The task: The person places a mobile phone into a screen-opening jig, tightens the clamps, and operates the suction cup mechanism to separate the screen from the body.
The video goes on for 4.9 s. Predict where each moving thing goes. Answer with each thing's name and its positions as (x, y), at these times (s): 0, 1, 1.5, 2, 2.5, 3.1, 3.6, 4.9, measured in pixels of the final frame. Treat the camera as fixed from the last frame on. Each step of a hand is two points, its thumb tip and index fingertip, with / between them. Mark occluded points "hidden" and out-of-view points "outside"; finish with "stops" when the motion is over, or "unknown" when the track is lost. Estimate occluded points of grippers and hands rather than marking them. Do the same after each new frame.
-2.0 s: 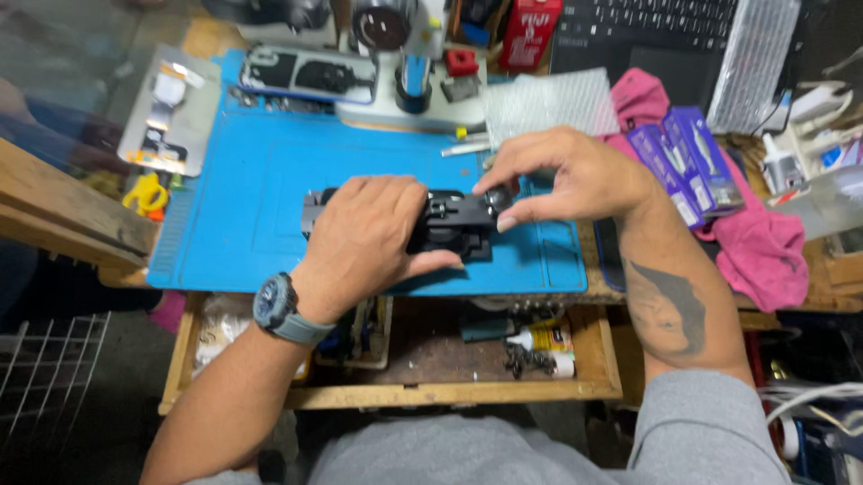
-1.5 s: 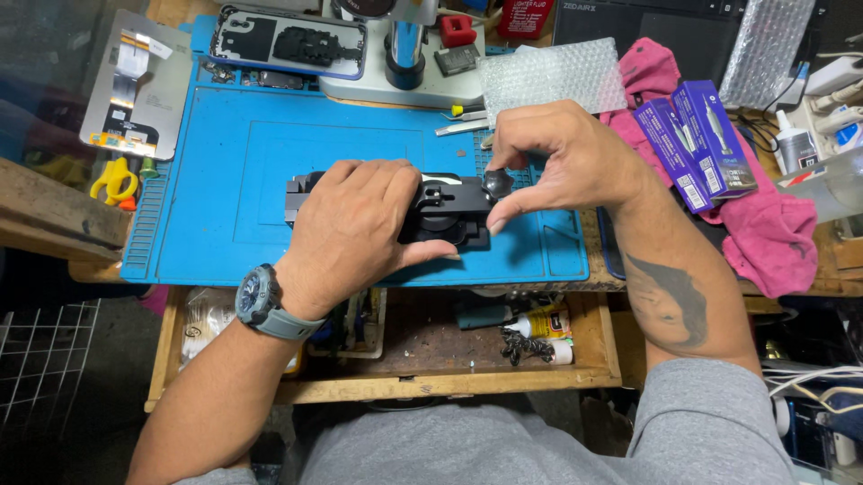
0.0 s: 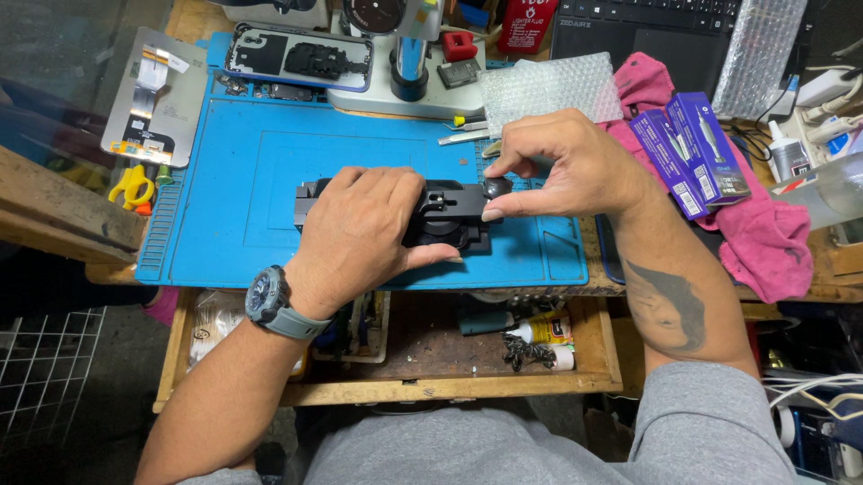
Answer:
black screen-opening jig with clamped phone: (399, 214) (399, 213) (400, 211) (406, 214) (398, 213) (397, 202) (391, 200) (392, 195)
left hand: (459, 262)/(409, 200) (458, 261)/(408, 200) (459, 257)/(413, 191) (428, 263)/(390, 168) (406, 257)/(373, 180) (396, 243)/(369, 160) (392, 244)/(373, 158) (396, 236)/(366, 161)
right hand: (492, 215)/(498, 180) (485, 215)/(508, 177) (483, 212)/(510, 178) (497, 221)/(488, 185) (483, 215)/(510, 180) (507, 254)/(492, 198) (500, 239)/(484, 211) (475, 183)/(490, 158)

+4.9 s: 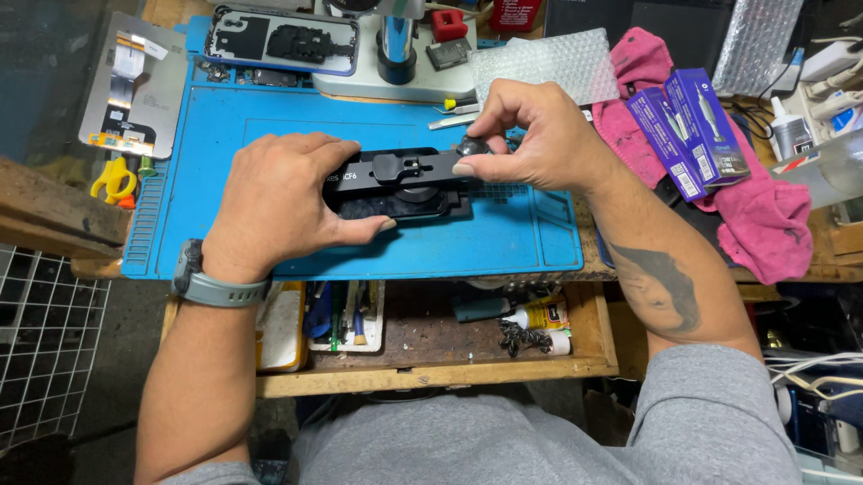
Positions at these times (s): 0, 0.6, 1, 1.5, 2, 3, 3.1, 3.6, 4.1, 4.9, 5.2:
left hand: (384, 224)/(352, 147) (417, 229)/(360, 128) (417, 230)/(363, 131) (416, 230)/(363, 133) stops
right hand: (464, 168)/(479, 141) (479, 176)/(456, 146) (471, 178)/(457, 147) (454, 183)/(463, 146) (442, 180)/(474, 137) (467, 186)/(459, 143) (466, 183)/(462, 143) (460, 186)/(469, 139) (453, 183)/(483, 143) (473, 175)/(460, 135) (459, 182)/(472, 144)

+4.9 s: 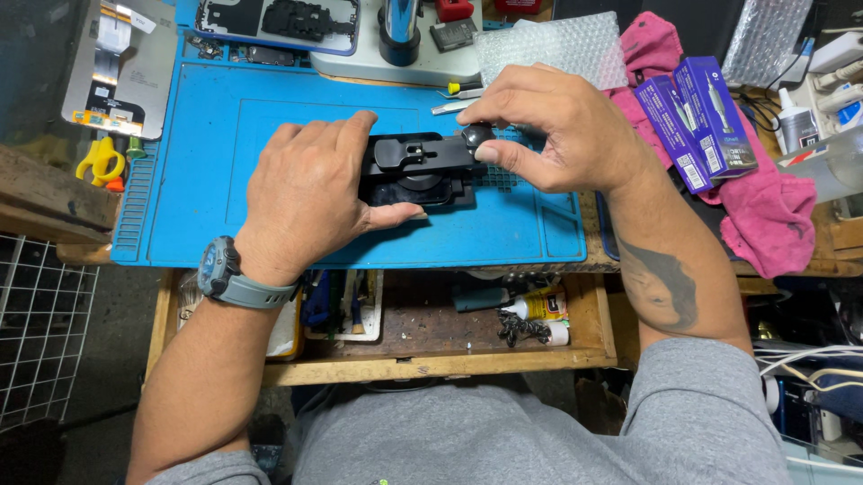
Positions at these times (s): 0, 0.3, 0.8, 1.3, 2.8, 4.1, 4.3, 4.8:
black screen-opening jig with clamped phone: (382, 168) (383, 168) (384, 170) (379, 162) (386, 191) (375, 197) stops
left hand: (419, 222)/(368, 119) (418, 221)/(368, 119) (417, 224)/(368, 142) (392, 208)/(389, 120) (396, 244)/(410, 145) (418, 238)/(347, 152) (416, 238)/(345, 147) (419, 243)/(347, 144)
right hand: (484, 160)/(471, 117) (467, 167)/(482, 127) (466, 178)/(492, 139) (453, 208)/(521, 182) (491, 151)/(468, 121) (465, 174)/(453, 162) (465, 178)/(454, 165) (458, 178)/(455, 168)

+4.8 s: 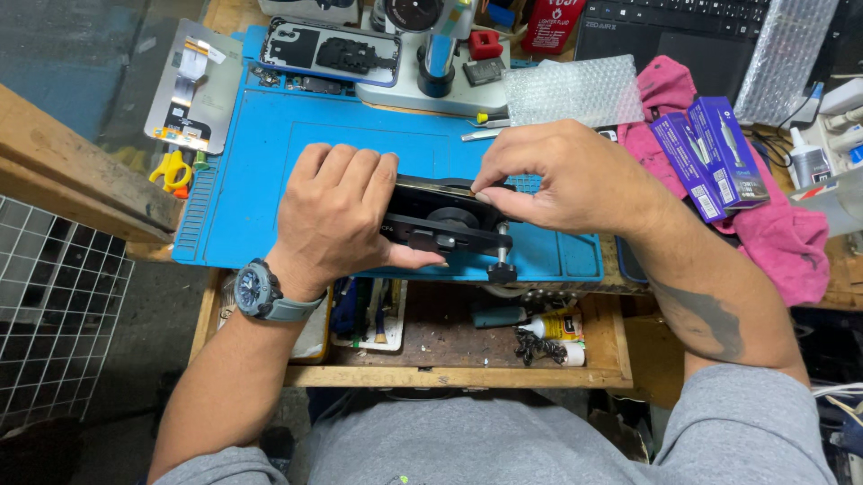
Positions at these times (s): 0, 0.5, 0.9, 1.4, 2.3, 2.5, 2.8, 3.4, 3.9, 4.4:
black screen-opening jig with clamped phone: (409, 213) (409, 214) (410, 214) (410, 215) (409, 214) (410, 214) (410, 215) (416, 207) (422, 193) (420, 189)
left hand: (447, 259)/(386, 163) (447, 258)/(388, 166) (448, 258)/(388, 169) (449, 257)/(387, 171) (449, 255)/(384, 177) (450, 254)/(385, 178) (450, 252)/(388, 178) (419, 249)/(403, 139) (423, 238)/(415, 151) (427, 235)/(415, 156)
right hand: (487, 199)/(484, 190) (475, 199)/(472, 189) (467, 196)/(464, 186) (460, 194)/(457, 185) (441, 190)/(439, 180) (436, 188)/(434, 179) (416, 187)/(416, 176) (428, 138)/(446, 111) (641, 317)/(665, 272) (549, 321)/(574, 237)

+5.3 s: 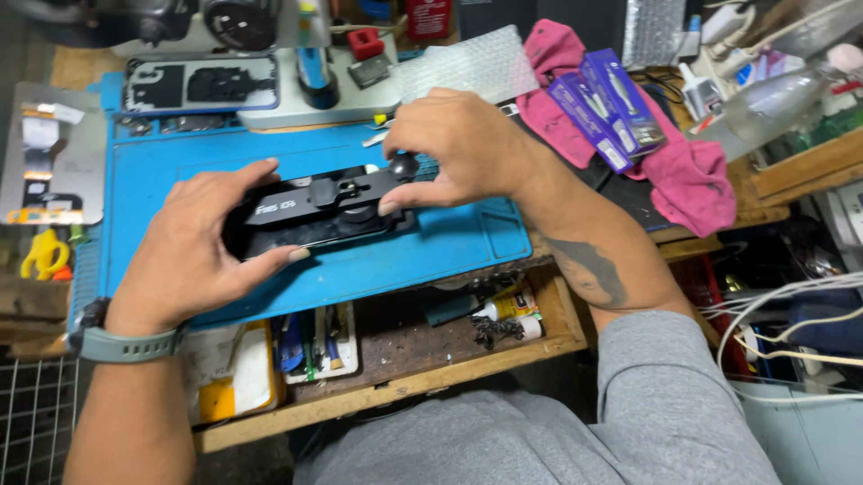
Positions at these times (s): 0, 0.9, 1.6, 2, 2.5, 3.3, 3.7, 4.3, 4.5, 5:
black screen-opening jig with clamped phone: (324, 210) (323, 210) (308, 213) (304, 211) (307, 213) (308, 211) (305, 210) (306, 213) (307, 211) (321, 205)
left hand: (296, 256)/(272, 163) (294, 261)/(259, 146) (281, 270)/(227, 142) (277, 270)/(214, 137) (278, 271)/(232, 150) (280, 271)/(241, 150) (278, 270)/(237, 149) (288, 245)/(229, 177) (325, 206)/(251, 210) (348, 193)/(272, 211)
right hand: (390, 213)/(396, 155) (382, 206)/(390, 149) (382, 247)/(330, 146) (370, 243)/(321, 154) (368, 240)/(330, 153) (385, 198)/(388, 134) (398, 194)/(380, 147) (390, 206)/(372, 147) (402, 198)/(377, 151) (389, 202)/(373, 153)

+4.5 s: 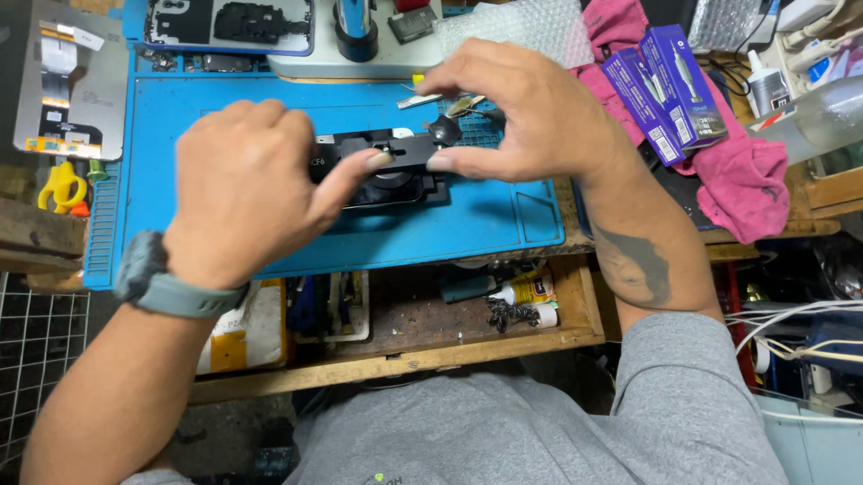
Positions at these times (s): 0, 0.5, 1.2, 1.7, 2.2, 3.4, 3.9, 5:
black screen-opening jig with clamped phone: (353, 168) (368, 163) (365, 165) (374, 161) (376, 154) (353, 166) (351, 169) (342, 172)
left hand: (372, 166)/(295, 162) (396, 154)/(315, 166) (396, 155)/(337, 156) (390, 210)/(378, 110) (388, 204)/(381, 130) (382, 207)/(363, 126) (360, 205)/(354, 99) (388, 197)/(391, 81)
right hand: (454, 164)/(434, 110) (441, 167)/(429, 112) (434, 163)/(428, 123) (443, 163)/(420, 107) (471, 277)/(466, 177) (464, 161)/(444, 101) (460, 179)/(442, 102) (420, 180)/(402, 124)

